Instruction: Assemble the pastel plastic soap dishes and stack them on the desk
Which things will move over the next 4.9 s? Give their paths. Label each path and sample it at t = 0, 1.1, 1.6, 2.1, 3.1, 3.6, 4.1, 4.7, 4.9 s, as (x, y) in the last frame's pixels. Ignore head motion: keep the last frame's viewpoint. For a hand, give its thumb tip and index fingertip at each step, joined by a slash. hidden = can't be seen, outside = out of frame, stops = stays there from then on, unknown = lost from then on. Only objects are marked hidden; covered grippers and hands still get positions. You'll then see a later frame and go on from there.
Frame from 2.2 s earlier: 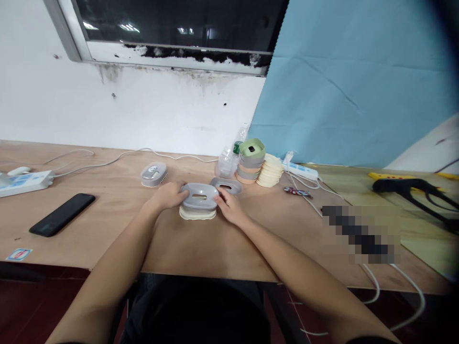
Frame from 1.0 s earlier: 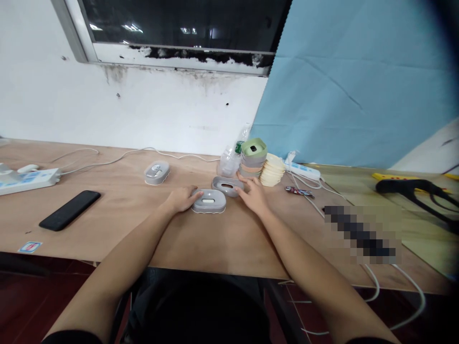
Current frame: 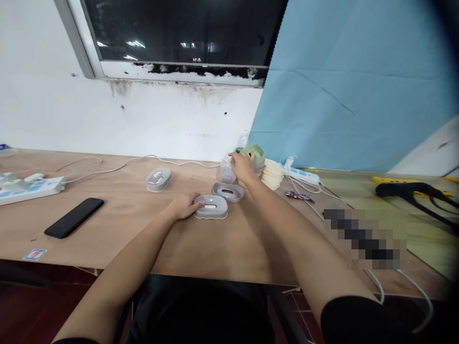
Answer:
gray soap dish tray: (211, 205) (211, 205) (211, 205) (211, 205) (210, 206) (196, 205) (188, 187) (178, 181) (179, 181)
clear soap dish lid: (228, 161) (225, 153) (213, 191) (212, 195) (210, 202) (196, 202) (187, 184) (178, 178) (179, 178)
left hand: (204, 201)/(201, 196) (203, 199)/(199, 192) (200, 187)/(198, 182) (200, 189)/(198, 187) (202, 194)/(201, 197) (183, 180)/(180, 177) (196, 197)/(203, 191) (178, 186)/(171, 177) (180, 187)/(172, 177)
right hand: (234, 159)/(228, 156) (233, 159)/(229, 155) (232, 188)/(233, 184) (228, 190)/(226, 188) (224, 199)/(221, 196) (217, 203)/(224, 212) (217, 205)/(218, 210) (217, 205)/(217, 210) (224, 197)/(222, 201)

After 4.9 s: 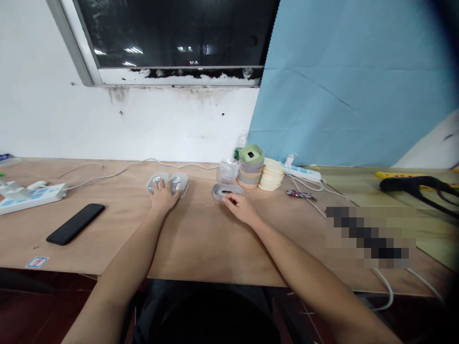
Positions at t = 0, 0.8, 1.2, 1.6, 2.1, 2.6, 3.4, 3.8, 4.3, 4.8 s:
gray soap dish tray: (227, 192) (227, 192) (227, 192) (227, 192) (227, 192) (227, 192) (227, 192) (223, 193) (222, 188) (215, 191)
cream soap dish base: hidden (273, 167) (278, 159) (286, 157) (297, 158) (233, 171) (214, 207) (212, 211) (212, 216) (212, 216)
left hand: (180, 190)/(172, 180) (186, 194)/(176, 183) (183, 191)/(176, 183) (183, 192)/(175, 182) (184, 193)/(175, 183) (200, 196)/(193, 175) (199, 203)/(201, 199) (201, 203)/(198, 201) (201, 201)/(197, 187) (202, 197)/(195, 181)
right hand: (224, 199)/(223, 202) (273, 175)/(282, 167) (276, 177)/(280, 173) (276, 176)/(282, 174) (284, 174)/(289, 174) (242, 186)/(244, 181) (233, 188)/(233, 191) (225, 196)/(227, 192) (231, 190)/(229, 187) (229, 196)/(229, 184)

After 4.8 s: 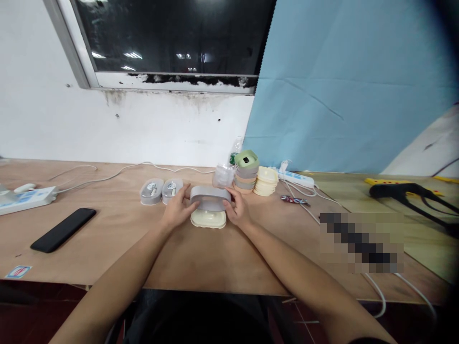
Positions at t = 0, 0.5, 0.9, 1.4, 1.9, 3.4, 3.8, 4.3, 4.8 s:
gray soap dish tray: (210, 197) (208, 216) (208, 215) (208, 215) (208, 215) (208, 215) (208, 210) (207, 203) (151, 178)
clear soap dish lid: hidden hidden (224, 171) (218, 165) (208, 196) (208, 209) (208, 206) (207, 198) (151, 175)
left hand: (197, 202)/(191, 185) (195, 212)/(193, 212) (197, 212)/(193, 212) (200, 210)/(194, 211) (196, 198)/(194, 186) (198, 205)/(193, 213) (200, 207)/(197, 203) (202, 218)/(198, 190) (159, 186)/(139, 173)
right hand: (224, 201)/(224, 189) (219, 207)/(221, 211) (229, 170)/(228, 164) (219, 176)/(223, 173) (226, 197)/(225, 206) (217, 213)/(218, 197) (215, 223)/(215, 194) (214, 217)/(220, 186) (219, 205)/(223, 185)

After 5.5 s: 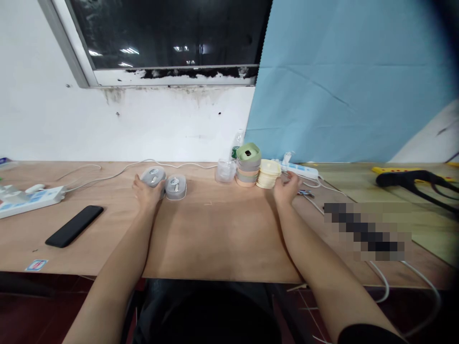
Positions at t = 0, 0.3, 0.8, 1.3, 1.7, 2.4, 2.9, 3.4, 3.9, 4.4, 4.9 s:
green soap dish tray: (248, 153) (248, 153) (248, 153) (248, 153) (248, 153) (248, 153) (226, 167) (210, 198) (211, 202) (209, 205) (209, 208)
cream soap dish base: (270, 167) (269, 167) (295, 156) (230, 175) (213, 193) (211, 209) (207, 217) stops
left hand: (164, 181)/(136, 175) (167, 179)/(147, 168) (187, 188)/(181, 174) (194, 191)/(187, 174) (210, 218)/(210, 200) (210, 215)/(210, 208) (205, 202)/(201, 183) (201, 195)/(196, 183) (198, 195)/(197, 194) (199, 198)/(196, 201) (198, 200)/(196, 200)
right hand: (280, 180)/(288, 172) (271, 177)/(278, 169) (288, 174)/(292, 172) (234, 194)/(238, 189) (225, 193)/(228, 199) (251, 159)/(254, 151) (247, 174)/(242, 174) (227, 196)/(229, 203) (224, 197)/(229, 213) (222, 200)/(231, 209) (225, 181)/(227, 175)

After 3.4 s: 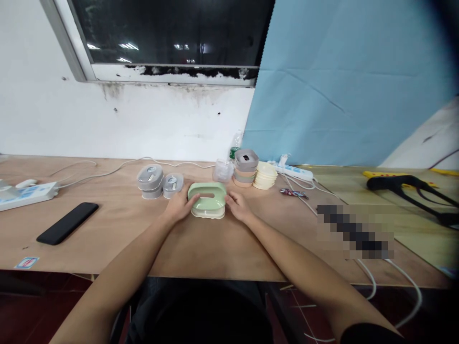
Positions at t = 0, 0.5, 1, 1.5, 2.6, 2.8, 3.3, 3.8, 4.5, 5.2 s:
green soap dish tray: (207, 197) (208, 201) (206, 204) (206, 207) (206, 207) (206, 207) (206, 207) (207, 207) (192, 182) (174, 179)
clear soap dish lid: hidden hidden hidden (222, 169) (206, 194) (208, 193) (206, 200) (207, 200) (194, 178) (175, 176)
left hand: (198, 194)/(194, 182) (195, 194)/(194, 193) (196, 197)/(193, 200) (195, 199)/(193, 199) (198, 196)/(187, 176) (197, 196)/(191, 179) (198, 198)/(194, 194) (200, 202)/(198, 191) (191, 196)/(184, 173) (180, 189)/(165, 173)
right hand: (224, 195)/(226, 203) (221, 196)/(226, 212) (219, 199)/(227, 208) (222, 181)/(224, 174) (221, 206)/(222, 205) (224, 195)/(223, 200) (217, 195)/(226, 207) (218, 195)/(226, 205) (222, 193)/(225, 202) (223, 194)/(223, 204)

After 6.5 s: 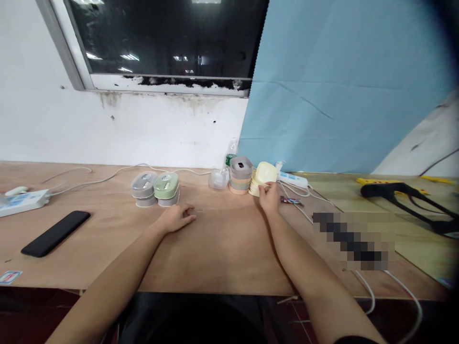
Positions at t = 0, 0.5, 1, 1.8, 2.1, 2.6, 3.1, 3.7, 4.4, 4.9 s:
cream soap dish base: (267, 173) (269, 166) (202, 204) (204, 222) (203, 227) stops
gray soap dish tray: (241, 165) (241, 165) (241, 165) (240, 164) (220, 170) (201, 207) (206, 215) (207, 224) (204, 218) (204, 218)
clear soap dish lid: hidden hidden hidden hidden hidden hidden hidden (218, 178) (217, 178) (208, 180)
left hand: (195, 217)/(195, 210) (196, 217)/(196, 205) (190, 204)/(188, 194) (197, 216)/(196, 214) (195, 211)/(191, 197) (192, 204)/(191, 200) (194, 205)/(194, 203) (197, 212)/(194, 220) (194, 208)/(193, 209) (195, 209)/(189, 201)
right hand: (261, 187)/(266, 184) (267, 185)/(273, 184) (216, 208)/(216, 210) (241, 173)/(243, 170) (225, 189)/(233, 183) (216, 203)/(222, 212) (218, 209)/(227, 223) (223, 218)/(229, 224) (219, 180)/(220, 175) (214, 194)/(219, 188)

